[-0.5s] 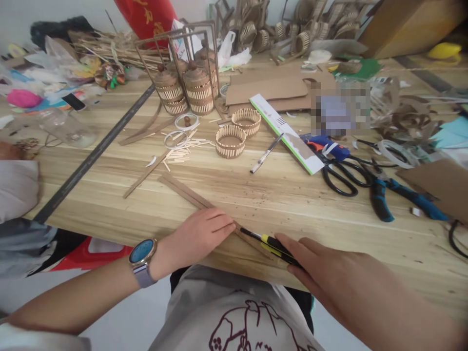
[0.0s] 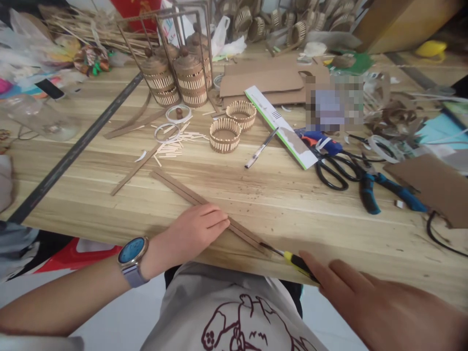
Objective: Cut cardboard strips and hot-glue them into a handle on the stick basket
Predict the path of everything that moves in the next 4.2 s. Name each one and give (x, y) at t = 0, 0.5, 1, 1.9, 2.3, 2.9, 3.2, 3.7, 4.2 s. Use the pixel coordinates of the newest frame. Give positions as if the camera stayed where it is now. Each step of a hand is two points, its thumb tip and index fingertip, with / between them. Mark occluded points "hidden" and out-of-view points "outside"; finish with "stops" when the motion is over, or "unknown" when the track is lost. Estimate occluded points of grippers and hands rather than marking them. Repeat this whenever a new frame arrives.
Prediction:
brown cardboard strip: (212, 212) (213, 212) (214, 212) (217, 207) (221, 212) (223, 212) (221, 210) (218, 206) (218, 206)
black and yellow utility knife: (314, 272) (325, 244) (335, 219) (340, 213) stops
pen: (261, 148) (261, 148) (261, 148) (261, 148) (261, 148) (261, 148) (256, 149) (214, 156) (214, 156)
white and green ruler sleeve: (281, 127) (281, 127) (281, 127) (281, 127) (281, 127) (281, 127) (281, 127) (280, 126) (290, 105)
left hand: (222, 227)/(229, 224) (213, 217)/(223, 209) (207, 209)/(211, 212) (219, 211)/(226, 213) (218, 211)/(224, 215) (227, 215)/(227, 215) (227, 211)/(225, 214) (229, 195)/(232, 202) (230, 189)/(232, 197)

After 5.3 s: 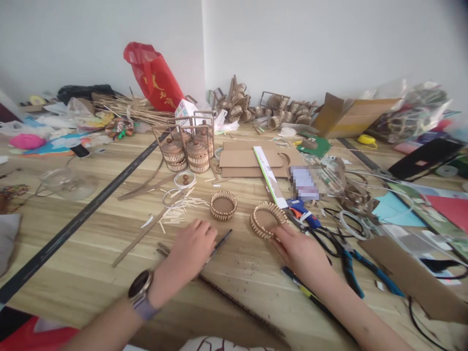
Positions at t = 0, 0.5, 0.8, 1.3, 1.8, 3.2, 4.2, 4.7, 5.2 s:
round stick basket: (224, 205) (223, 204) (255, 251) (245, 240) (245, 242) (246, 243) (244, 241) (233, 213) (232, 213)
shallow round stick basket: (268, 220) (275, 228) (272, 222) (270, 216) stops
blue hot glue gun: (301, 210) (301, 210) (301, 210) (299, 208) (302, 210) (294, 207) (348, 205) (330, 220) (303, 228)
left hand: (211, 240)/(212, 239) (226, 218)/(224, 217) (250, 263)/(247, 263) (247, 266)/(243, 258) (246, 269)/(245, 259) (253, 268)/(253, 255) (245, 257)/(250, 257) (236, 228)/(240, 228) (213, 237)/(212, 208)
right hand: (271, 235)/(272, 239) (277, 241)/(278, 245) (275, 238)/(269, 233) (309, 215)/(305, 208) (326, 212)/(321, 214) (297, 201)/(301, 206) (333, 226)/(334, 220) (316, 231)/(313, 233) (296, 243)/(289, 243)

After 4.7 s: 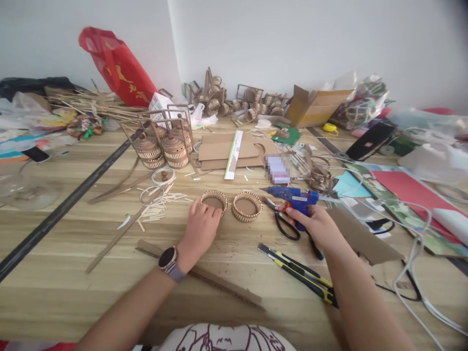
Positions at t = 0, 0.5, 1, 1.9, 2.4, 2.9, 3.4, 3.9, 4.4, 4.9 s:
round stick basket: (214, 204) (213, 204) (203, 201) (214, 212) (210, 210) stops
blue hot glue gun: (294, 197) (272, 207) (260, 214) (273, 223) (248, 241) (247, 244) (248, 245) (254, 243) (257, 238) (259, 237)
left hand: (216, 217)/(220, 217) (195, 228)/(192, 201) (190, 215)/(196, 199) (221, 211)/(217, 210) (217, 215)/(213, 214) (217, 218)/(213, 219) (218, 219)/(214, 220) stops
right hand: (283, 208)/(283, 211) (266, 221)/(263, 222) (261, 226)/(263, 227) (260, 225)/(260, 219) (250, 235)/(243, 238) (250, 239)/(241, 239) (250, 239)/(244, 241) (247, 240)/(252, 245) (245, 238)/(257, 247) (245, 237)/(260, 248)

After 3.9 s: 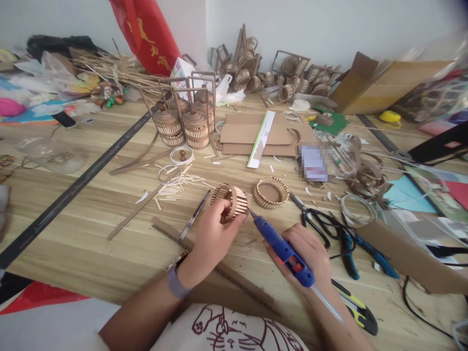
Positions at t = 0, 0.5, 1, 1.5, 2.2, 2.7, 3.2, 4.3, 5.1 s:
blue hot glue gun: (283, 250) (289, 245) (292, 244) (292, 245) (294, 244) (293, 246) (295, 242) stops
right hand: (271, 242)/(277, 249) (269, 239)/(283, 252) (269, 238)/(286, 253) (269, 239)/(280, 249) (270, 240)/(284, 251) (270, 239)/(285, 252) (271, 238)/(285, 250) (271, 239)/(282, 249) (272, 239)/(288, 250)

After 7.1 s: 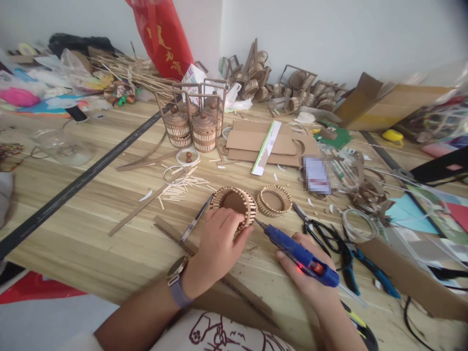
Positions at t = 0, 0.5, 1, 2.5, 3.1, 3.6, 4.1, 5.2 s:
blue hot glue gun: (300, 254) (300, 255) (301, 255) (298, 249) (302, 235) (303, 238) (299, 239) (297, 239)
left hand: (247, 222)/(245, 230) (247, 221)/(245, 229) (247, 220)/(243, 228) (247, 224)/(243, 226) (230, 236)/(237, 227) (232, 232)/(240, 219) stops
right hand: (275, 248)/(290, 262) (276, 249)/(291, 264) (277, 249)/(287, 261) (278, 244)/(288, 255) (283, 235)/(281, 234) (283, 237)/(284, 236) (280, 238)/(281, 240) (279, 238)/(279, 241)

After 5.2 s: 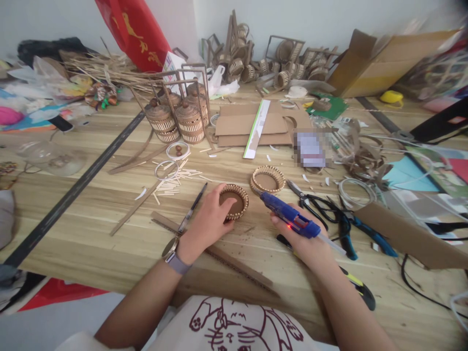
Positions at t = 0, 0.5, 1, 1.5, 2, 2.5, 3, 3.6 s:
round stick basket: (233, 202) (233, 202) (232, 201) (231, 199) (231, 198) (229, 194) stops
blue hot glue gun: (290, 214) (289, 214) (290, 215) (289, 214) (290, 215) (293, 222) (277, 227) (277, 225)
left hand: (228, 217)/(235, 203) (228, 217)/(235, 204) (229, 216)/(235, 204) (228, 215)/(232, 203) (225, 215)/(231, 205) (229, 212)/(224, 208) (232, 208)/(225, 199) (233, 205)/(228, 196)
right hand: (272, 215)/(273, 218) (271, 215)/(273, 218) (272, 216)/(273, 218) (271, 216)/(274, 220) (271, 216)/(275, 220) (272, 225)/(277, 231) (260, 230)/(274, 239) (261, 227)/(273, 237)

